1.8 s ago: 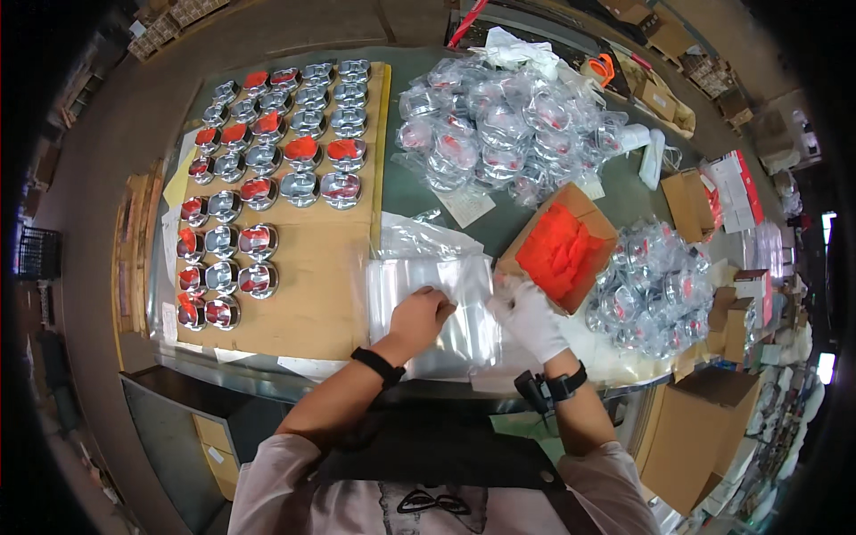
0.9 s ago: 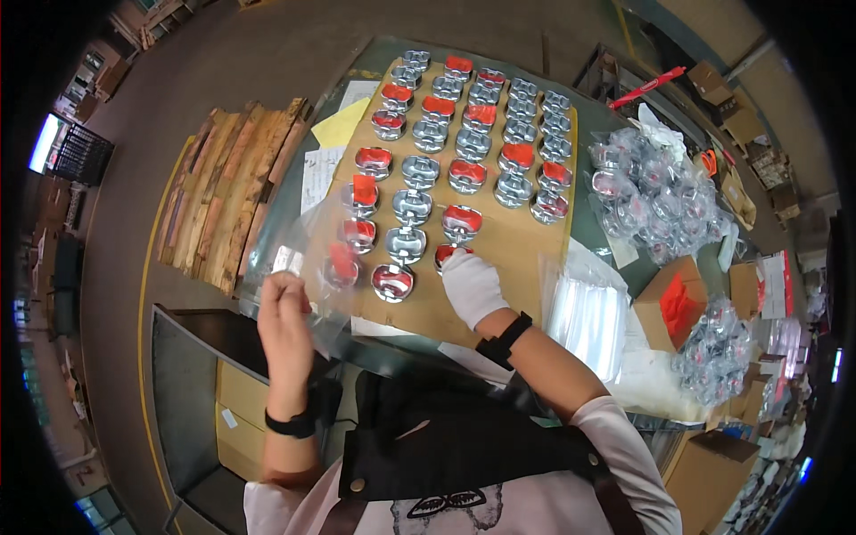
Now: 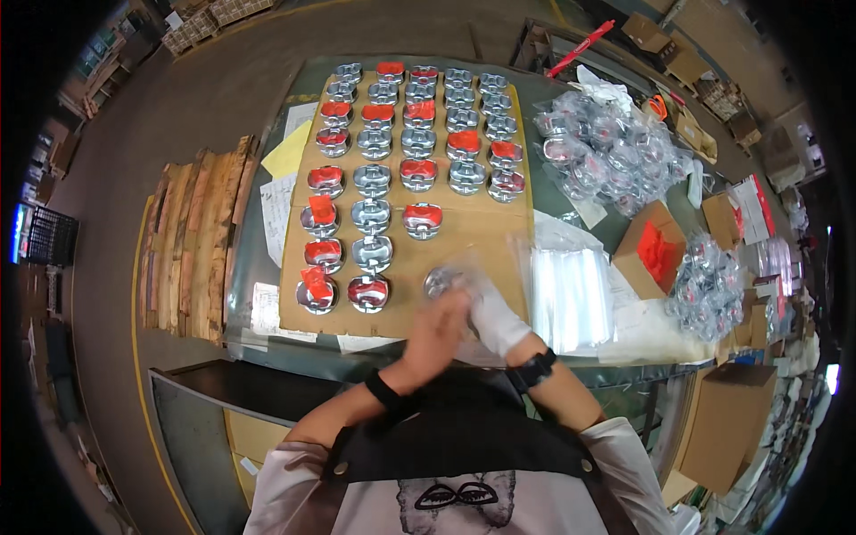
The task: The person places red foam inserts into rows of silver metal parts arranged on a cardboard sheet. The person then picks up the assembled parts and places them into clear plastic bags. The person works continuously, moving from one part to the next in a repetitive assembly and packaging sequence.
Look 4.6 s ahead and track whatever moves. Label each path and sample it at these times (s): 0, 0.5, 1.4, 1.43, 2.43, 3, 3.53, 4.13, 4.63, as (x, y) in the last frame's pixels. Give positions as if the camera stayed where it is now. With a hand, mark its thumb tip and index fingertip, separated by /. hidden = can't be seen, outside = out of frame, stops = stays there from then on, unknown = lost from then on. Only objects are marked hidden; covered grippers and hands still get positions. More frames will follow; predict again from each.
silver piston with red insert: (444, 282) (431, 286) (593, 127) (596, 129) hidden hidden hidden hidden hidden
stack of clear plastic bags: hidden hidden hidden hidden (559, 299) (558, 306) (580, 299) (580, 286) (537, 295)
clear plastic bag: (452, 281) (433, 284) (596, 125) (599, 126) hidden hidden hidden hidden hidden
left hand: (457, 300)/(465, 292) (428, 313)/(422, 307) (570, 306)/(567, 293) (572, 300)/(567, 285) (564, 291)/(569, 269) (570, 312)/(574, 291) (557, 260)/(551, 263) (570, 265)/(566, 252) (535, 273)/(534, 271)
right hand: (455, 285)/(451, 286) (450, 307)/(441, 293) (584, 137)/(586, 140) (587, 136)/(588, 139) (578, 309)/(595, 288) (580, 308)/(585, 300) (598, 274)/(595, 265) (581, 262)/(576, 256) (532, 251)/(518, 261)

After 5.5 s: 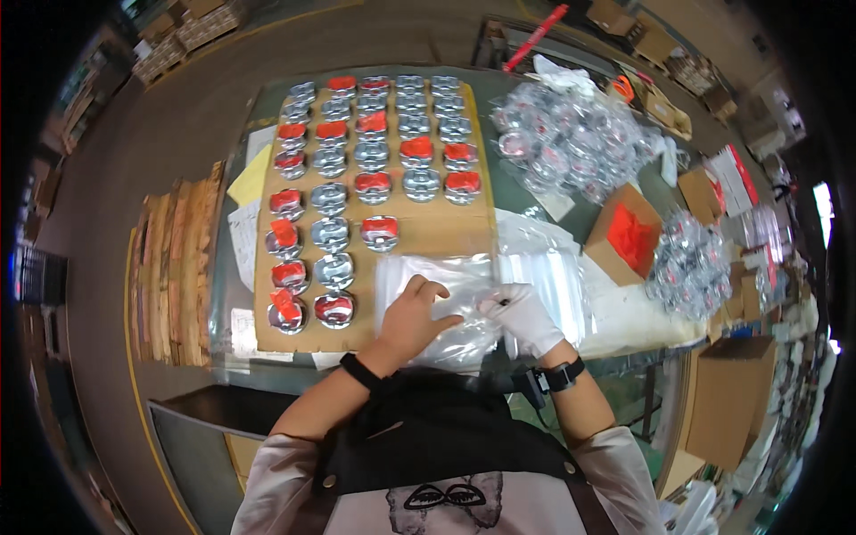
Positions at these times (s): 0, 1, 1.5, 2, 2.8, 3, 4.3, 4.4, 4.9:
silver piston with red insert: (380, 233) (415, 293) (417, 313) (410, 312) (393, 303) (469, 246) hidden hidden hidden
silver piston with red insert: (334, 309) (334, 309) (334, 309) (334, 309) (334, 309) (334, 309) (332, 310) (347, 315) (370, 336)
clear plastic bag: hidden (391, 288) (412, 300) (409, 311) (391, 303) (468, 246) hidden hidden hidden
clear plastic bag: hidden hidden hidden hidden hidden hidden (237, 370) (287, 332) (346, 312)
left hand: (458, 318)/(444, 302) (401, 304)/(405, 304) (400, 299)/(402, 291) (372, 290)/(383, 294) (390, 325)/(382, 313) (404, 335)/(390, 322) (253, 394)/(254, 382) (289, 370)/(288, 357) (358, 330)/(356, 314)
right hand: (477, 307)/(481, 303) (422, 311)/(435, 292) (421, 327)/(426, 312) (422, 327)/(427, 290) (408, 313)/(408, 307) (489, 254)/(483, 242) (350, 320)/(358, 313) (359, 321)/(368, 317) (385, 344)/(391, 335)

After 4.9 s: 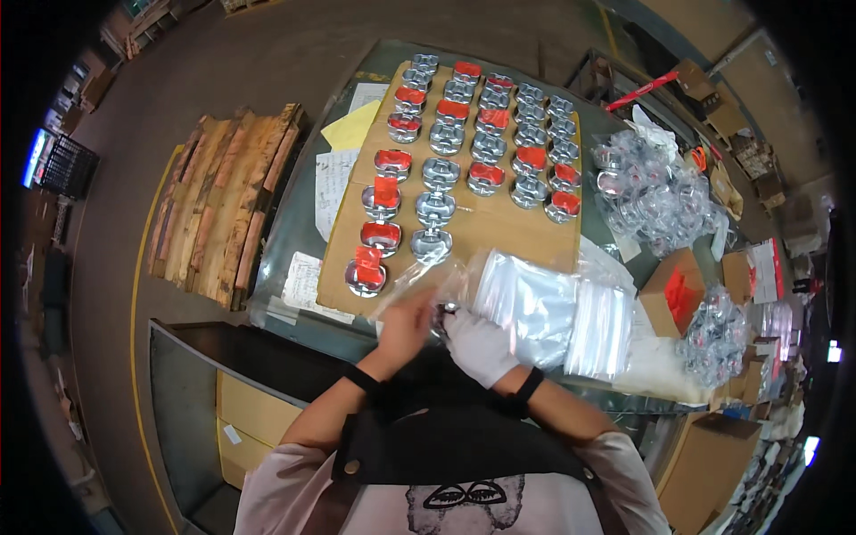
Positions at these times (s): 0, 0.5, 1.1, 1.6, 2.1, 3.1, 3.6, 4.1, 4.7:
silver piston with red insert: (445, 318) (425, 292) (411, 294) (673, 181) hidden hidden hidden hidden hidden
silver piston with red insert: (365, 276) (365, 276) (365, 276) (365, 276) (365, 276) (418, 285) (412, 306) (429, 277) (433, 302)
clear plastic bag: (425, 288) (427, 290) (410, 294) (671, 179) hidden hidden hidden hidden hidden
clear plastic bag: hidden hidden hidden hidden (560, 307) (350, 279) (401, 281) (412, 271) (432, 299)
left hand: (435, 309)/(438, 293) (405, 286)/(413, 274) (416, 331)/(406, 310) (527, 316)/(521, 305) (548, 306)/(545, 301) (349, 300)/(347, 287) (421, 312)/(422, 295) (435, 332)/(439, 308) (412, 321)/(413, 294)
right hand: (453, 329)/(460, 322) (445, 309)/(458, 281) (420, 309)/(419, 301) (659, 185)/(662, 182) (588, 302)/(585, 295) (425, 303)/(433, 295) (432, 322)/(432, 310) (434, 276)/(428, 278) (435, 313)/(443, 288)

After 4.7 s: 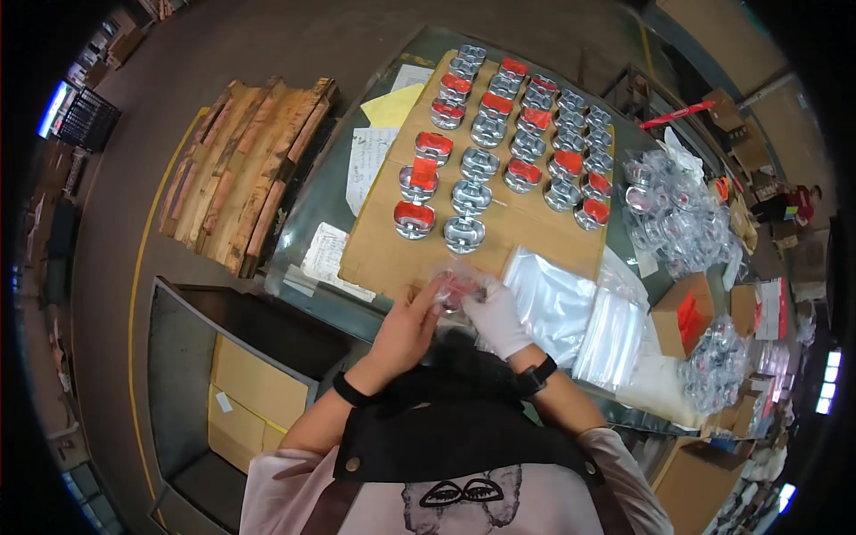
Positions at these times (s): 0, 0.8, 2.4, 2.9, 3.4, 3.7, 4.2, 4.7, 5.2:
silver piston with red insert: (456, 290) (427, 293) hidden hidden hidden hidden hidden hidden hidden
silver piston with red insert: (413, 219) (413, 219) (407, 220) (401, 267) (380, 245) (395, 249) (436, 267) (667, 262) (677, 267)
clear plastic bag: (455, 288) (426, 293) hidden hidden hidden hidden hidden hidden hidden
clear plastic bag: hidden hidden (277, 201) (382, 238) (361, 233) (389, 242) (443, 260) (669, 262) (677, 267)
left hand: (434, 307)/(438, 280) (417, 307)/(414, 282) (298, 262)/(301, 248) (391, 259)/(399, 260) (352, 228)/(372, 227) (391, 285)/(391, 275) (370, 249)/(371, 235) (556, 311)/(539, 307) (550, 305)/(546, 289)
right hand: (456, 302)/(466, 278) (441, 300)/(446, 296) (414, 230)/(421, 227) (410, 292)/(422, 276) (409, 263)/(416, 241) (408, 271)/(411, 250) (423, 280)/(421, 272) (646, 269)/(649, 265) (541, 303)/(540, 305)

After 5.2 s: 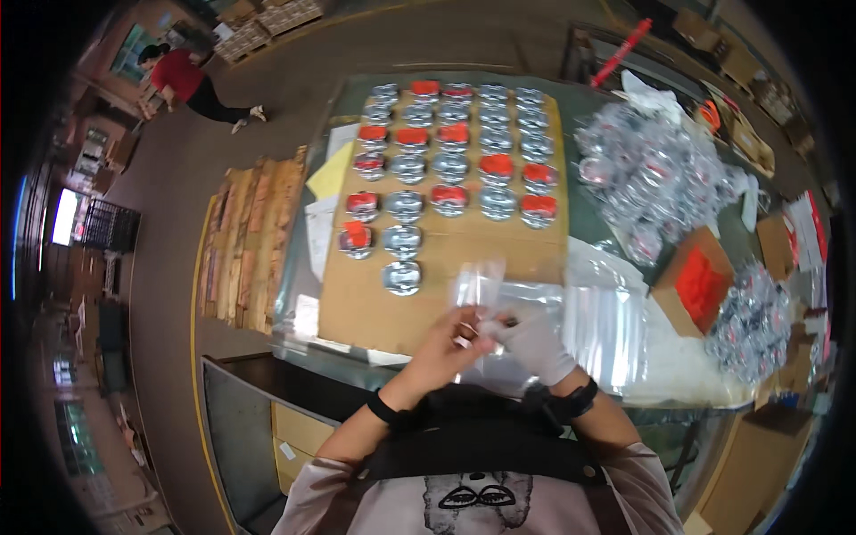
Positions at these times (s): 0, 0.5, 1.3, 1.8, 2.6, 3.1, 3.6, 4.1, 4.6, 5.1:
silver piston with red insert: (354, 239) (370, 236) (365, 294) (362, 298) (547, 265) hidden hidden hidden hidden hidden
silver piston with red insert: (362, 206) (362, 206) (362, 206) (362, 206) (362, 206) (362, 206) (362, 206) (358, 214) (347, 306) (339, 305)
clear plastic bag: (481, 301) (252, 314) (360, 299) (363, 297) (545, 265) hidden hidden hidden hidden hidden
clear plastic bag: hidden hidden hidden hidden hidden (518, 318) (362, 316) (340, 287) (338, 291) (341, 301)
left hand: (486, 330)/(483, 314) (241, 334)/(241, 329) (349, 304)/(361, 293) (375, 316)/(372, 308) (404, 316)/(415, 310) (512, 326)/(504, 325) (341, 325)/(346, 313) (343, 293)/(342, 283) (347, 317)/(352, 305) (336, 325)/(339, 317)
right hand: (481, 329)/(488, 329) (366, 242)/(373, 242) (371, 297)/(370, 299) (378, 313)/(365, 299) (545, 280)/(545, 271) (573, 294)/(584, 284) (377, 268)/(388, 282) (360, 221)/(365, 216) (356, 319)/(359, 311) (346, 316)/(359, 305)

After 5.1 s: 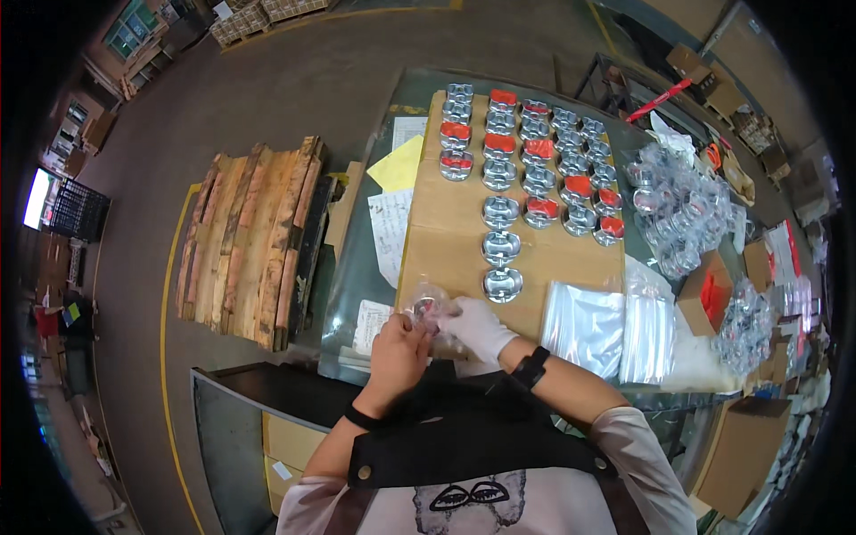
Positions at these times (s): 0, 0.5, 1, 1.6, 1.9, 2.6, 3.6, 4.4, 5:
silver piston with red insert: (428, 312) (406, 329) (663, 254) hidden hidden hidden hidden hidden hidden
silver piston with red insert: (540, 211) (540, 211) (540, 211) (540, 211) (540, 211) (550, 210) (438, 301) (484, 321) (709, 227)
clear plastic bag: (428, 308) (405, 329) (662, 254) hidden hidden hidden hidden hidden hidden
clear plastic bag: hidden hidden hidden (600, 353) (563, 329) (432, 266) (432, 301) (482, 320) (711, 225)
left hand: (423, 334)/(422, 325) (411, 345)/(401, 323) (520, 329)/(517, 324) (588, 333)/(585, 328) (547, 325)/(540, 311) (449, 298)/(445, 284) (425, 320)/(424, 308) (382, 312)/(384, 300) (581, 326)/(571, 322)
right hand: (438, 324)/(446, 312) (408, 325)/(410, 321) (651, 268)/(657, 259) (618, 329)/(614, 326) (567, 303)/(560, 307) (544, 230)/(546, 219) (442, 311)/(445, 291) (496, 315)/(490, 319) (702, 229)/(705, 225)

